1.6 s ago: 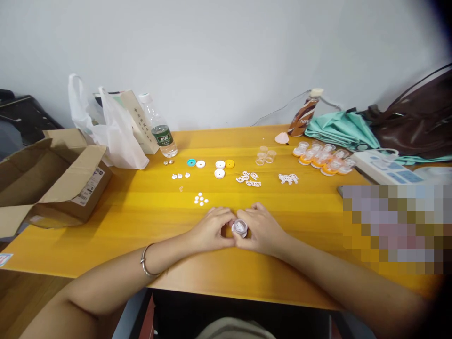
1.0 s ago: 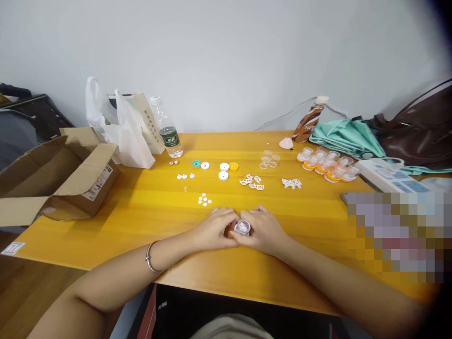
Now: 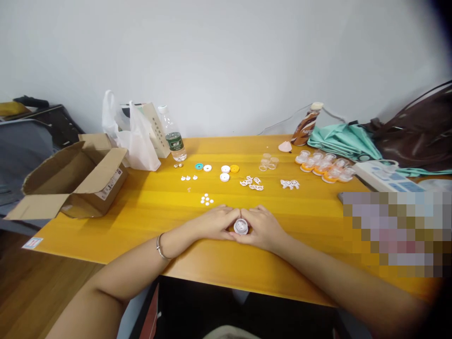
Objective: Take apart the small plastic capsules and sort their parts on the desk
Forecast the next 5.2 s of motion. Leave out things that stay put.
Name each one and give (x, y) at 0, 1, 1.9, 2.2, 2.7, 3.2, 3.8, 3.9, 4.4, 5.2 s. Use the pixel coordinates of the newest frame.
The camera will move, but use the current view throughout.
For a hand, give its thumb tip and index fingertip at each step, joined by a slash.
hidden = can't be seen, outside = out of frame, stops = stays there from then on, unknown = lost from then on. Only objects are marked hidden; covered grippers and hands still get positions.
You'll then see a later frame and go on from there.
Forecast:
clear plastic dome cap: (241, 226) (242, 225) (241, 228) (242, 229) (242, 235) (242, 234) (245, 230) (244, 231) (282, 167) (267, 165)
white plastic disc: (241, 228) (242, 227) (241, 230) (241, 231) (240, 237) stops
left hand: (242, 239)/(237, 224) (241, 239)/(234, 225) (241, 243)/(235, 229) (242, 244)/(235, 231) (239, 250)/(237, 234) (241, 251)/(236, 235) (240, 249)/(241, 233) (240, 247)/(242, 232) (242, 253)/(239, 235) (242, 254)/(239, 234)
right hand: (233, 231)/(243, 225) (233, 230)/(244, 225) (238, 235)/(239, 217) (238, 239)/(241, 218) (238, 243)/(236, 228) (237, 248)/(237, 225) (239, 242)/(237, 225) (237, 241)/(237, 226) (277, 170)/(287, 160) (266, 171)/(276, 158)

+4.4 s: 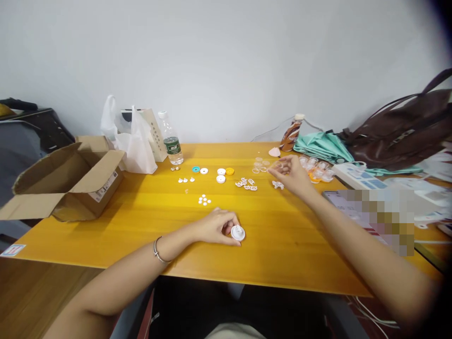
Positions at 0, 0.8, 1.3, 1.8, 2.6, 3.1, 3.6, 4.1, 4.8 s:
clear plastic dome cap: (273, 168) (259, 168) hidden hidden hidden hidden hidden hidden hidden
white plastic disc: (238, 234) (237, 233) (238, 231) (237, 227) (236, 223) (237, 213) stops
white patterned plastic insert: (239, 232) (238, 231) (238, 229) (238, 225) (237, 221) (239, 213) (239, 212) (242, 205) (235, 190)
left hand: (241, 248)/(237, 231) (241, 248)/(237, 231) (241, 246)/(235, 229) (242, 242)/(232, 224) (242, 234)/(233, 223) (243, 224)/(234, 215) (242, 220)/(234, 212) (241, 222)/(233, 213) (234, 193)/(239, 188)
right hand: (268, 170)/(277, 162) (259, 173)/(267, 161) (243, 240)/(242, 225) (241, 232)/(238, 225) (236, 225)/(237, 226) (237, 217)/(238, 217) (239, 213)/(239, 217) (239, 207)/(241, 209) (236, 192)/(235, 203)

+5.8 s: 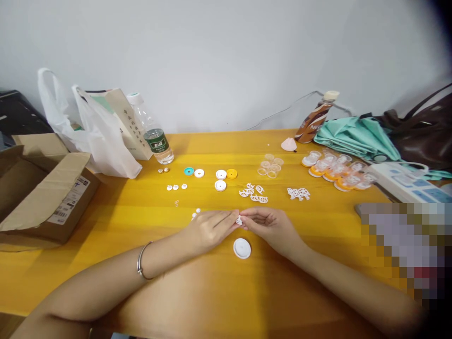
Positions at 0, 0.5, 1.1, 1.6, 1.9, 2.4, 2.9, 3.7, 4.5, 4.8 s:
white patterned plastic insert: (239, 220) (243, 225) (242, 224) (240, 220) (241, 222) (254, 196) hidden hidden hidden hidden
small white plastic stem: hidden hidden hidden hidden hidden (240, 227) (243, 225) hidden (231, 218) (232, 219)
left hand: (235, 226)/(244, 216) (234, 229)/(242, 222) (238, 227)/(237, 218) (239, 222)/(238, 223) (240, 223)/(237, 226) (241, 229)/(238, 226) (240, 227)/(239, 222) (231, 220)/(236, 215) (233, 220)/(227, 216) (231, 222)/(230, 217)
right hand: (241, 219)/(237, 218) (242, 225)/(237, 225) (246, 227)/(243, 221) (250, 220)/(243, 224) (248, 219)/(245, 224) (260, 201)/(254, 200) (256, 200)/(253, 194) (196, 260)/(182, 244) (238, 222)/(239, 220) (238, 225)/(235, 219)

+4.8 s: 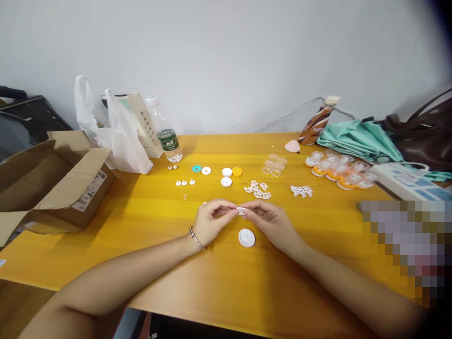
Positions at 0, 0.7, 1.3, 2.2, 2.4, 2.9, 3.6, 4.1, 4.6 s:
white patterned plastic insert: (241, 211) (241, 214) (239, 215) (261, 190) (262, 186) hidden hidden hidden hidden
small white plastic stem: (238, 209) (237, 214) (237, 217) (234, 217) (235, 217) (236, 218) (240, 217) (311, 181) (318, 195)
left hand: (237, 211)/(236, 208) (239, 207)/(238, 212) (239, 208)/(237, 216) (237, 207)/(235, 214) (238, 209)/(236, 216) (239, 209)/(237, 216) (241, 212)/(241, 221) stops
right hand: (244, 213)/(241, 209) (245, 211)/(243, 211) (242, 215)/(240, 216) (264, 193)/(261, 191) (264, 184)/(265, 186) (263, 186)/(264, 180) (240, 212)/(245, 213) (311, 180)/(315, 182) (315, 187)/(320, 188)

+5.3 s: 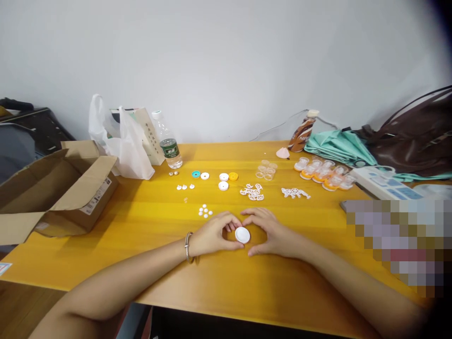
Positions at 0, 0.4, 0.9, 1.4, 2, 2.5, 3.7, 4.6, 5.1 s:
white plastic disc: (242, 235) (242, 235) (235, 194) (233, 184) stops
small white round pellet: hidden hidden (240, 233) (240, 231) (241, 233) (241, 234) (205, 209) hidden hidden
left hand: (244, 249)/(243, 229) (243, 246)/(242, 231) (236, 201)/(236, 191) (236, 188)/(233, 182) (241, 238)/(246, 235) (242, 236)/(241, 235) (205, 210)/(206, 209) (216, 216)/(220, 214) (250, 240)/(251, 239)
right hand: (250, 255)/(242, 228) (245, 246)/(243, 231) (247, 244)/(243, 232) (246, 244)/(244, 232) (245, 246)/(241, 229) (245, 246)/(245, 233) (248, 246)/(246, 233) (248, 246)/(245, 233) (250, 248)/(249, 237)

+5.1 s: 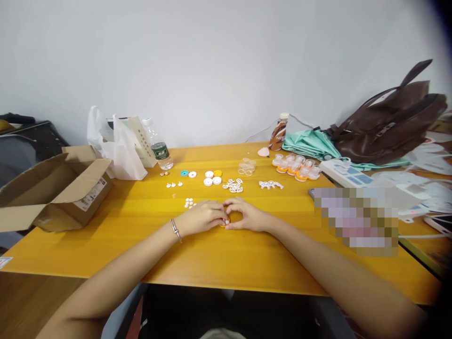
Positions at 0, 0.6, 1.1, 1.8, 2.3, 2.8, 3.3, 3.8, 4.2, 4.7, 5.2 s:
small white round pellet: (227, 222) (206, 210) (192, 201) (192, 201) hidden hidden hidden hidden hidden hidden hidden
left hand: (226, 222)/(229, 223) (228, 225)/(226, 223) (194, 200)/(192, 200) (193, 202)/(195, 201) (221, 222)/(222, 220) (219, 221)/(220, 220) (219, 221)/(220, 219) (219, 225)/(220, 224) (221, 224)/(221, 224) (208, 212)/(209, 211) (170, 197)/(168, 198)

